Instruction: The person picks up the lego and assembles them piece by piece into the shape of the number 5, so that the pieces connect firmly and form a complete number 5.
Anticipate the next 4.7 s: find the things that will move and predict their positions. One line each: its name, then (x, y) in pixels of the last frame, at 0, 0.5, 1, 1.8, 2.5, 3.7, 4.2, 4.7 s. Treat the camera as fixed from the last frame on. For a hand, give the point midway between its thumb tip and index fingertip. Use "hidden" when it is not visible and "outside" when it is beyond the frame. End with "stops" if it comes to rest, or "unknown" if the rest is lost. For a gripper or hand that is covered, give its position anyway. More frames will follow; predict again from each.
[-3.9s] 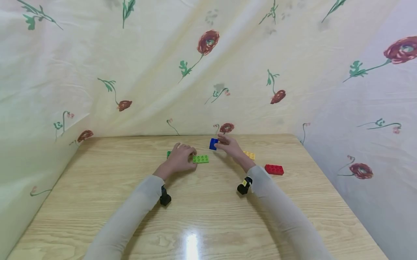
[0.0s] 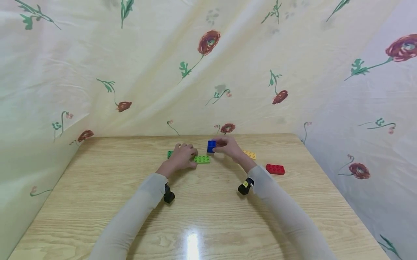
blue square lego brick: (211, 147) (209, 149) (207, 151) (207, 152) stops
right hand: (219, 145) (216, 148) (215, 149) (215, 150) stops

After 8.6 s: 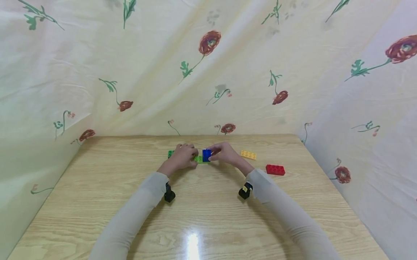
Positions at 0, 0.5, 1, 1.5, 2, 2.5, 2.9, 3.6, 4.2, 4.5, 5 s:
right hand: (214, 155) (214, 155) (214, 155) (214, 156) (216, 158) (216, 157) (218, 154) (233, 152) (251, 153) (256, 154) (259, 155)

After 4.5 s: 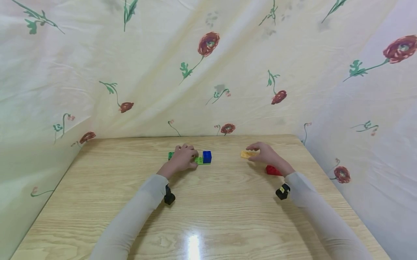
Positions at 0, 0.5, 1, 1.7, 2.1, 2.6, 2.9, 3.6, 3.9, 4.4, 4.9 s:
yellow flat lego plate: (248, 155) (248, 155) (248, 155) (248, 155) (248, 155) (247, 153) (246, 154) (242, 154) (240, 152) (234, 149) (223, 147)
right hand: (254, 154) (257, 155) (258, 156) (258, 157) (258, 157) (257, 155) (256, 156) (252, 156) (250, 155) (244, 151) (233, 149)

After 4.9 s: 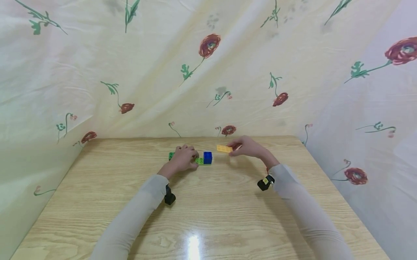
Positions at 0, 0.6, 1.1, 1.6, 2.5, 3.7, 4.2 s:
yellow flat lego plate: (225, 149) (213, 150) (209, 152) (207, 152) (206, 152) stops
right hand: (235, 151) (224, 152) (219, 153) (217, 152) (216, 153) stops

